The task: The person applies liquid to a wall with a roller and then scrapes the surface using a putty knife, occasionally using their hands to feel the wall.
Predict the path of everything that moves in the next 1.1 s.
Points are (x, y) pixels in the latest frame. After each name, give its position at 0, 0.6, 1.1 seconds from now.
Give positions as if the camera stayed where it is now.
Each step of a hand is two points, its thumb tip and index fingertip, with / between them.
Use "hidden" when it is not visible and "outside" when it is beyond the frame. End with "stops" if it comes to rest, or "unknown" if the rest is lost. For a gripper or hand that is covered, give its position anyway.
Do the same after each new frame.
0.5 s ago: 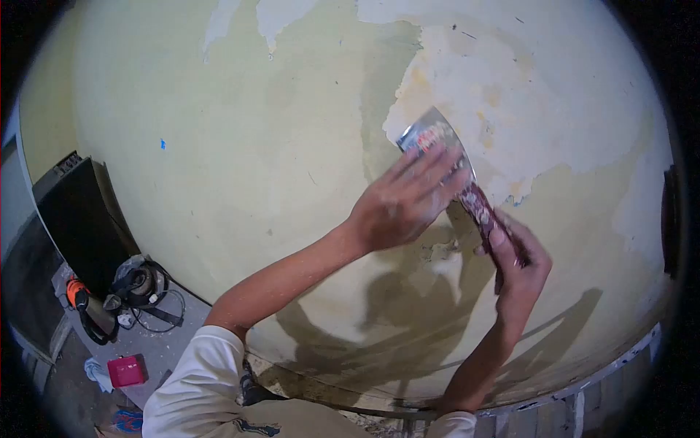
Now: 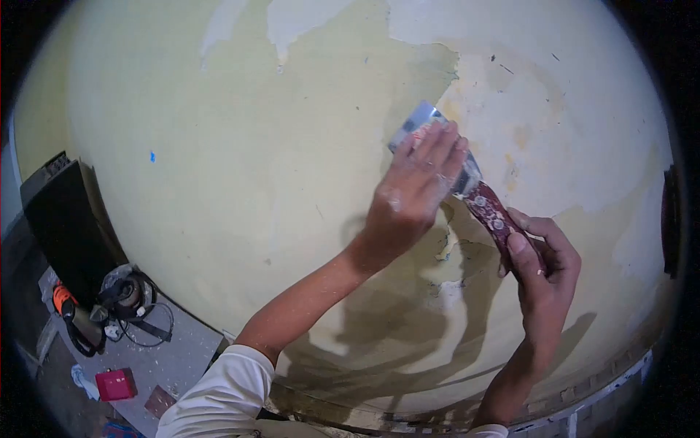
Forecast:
putty knife with dark red handle: (468, 182) (519, 226) (503, 223)
left hand: (437, 180)/(457, 144) (388, 168)/(389, 110) (360, 158)/(358, 102)
right hand: (519, 234)/(511, 218) (552, 288)/(551, 271) (539, 280)/(540, 265)

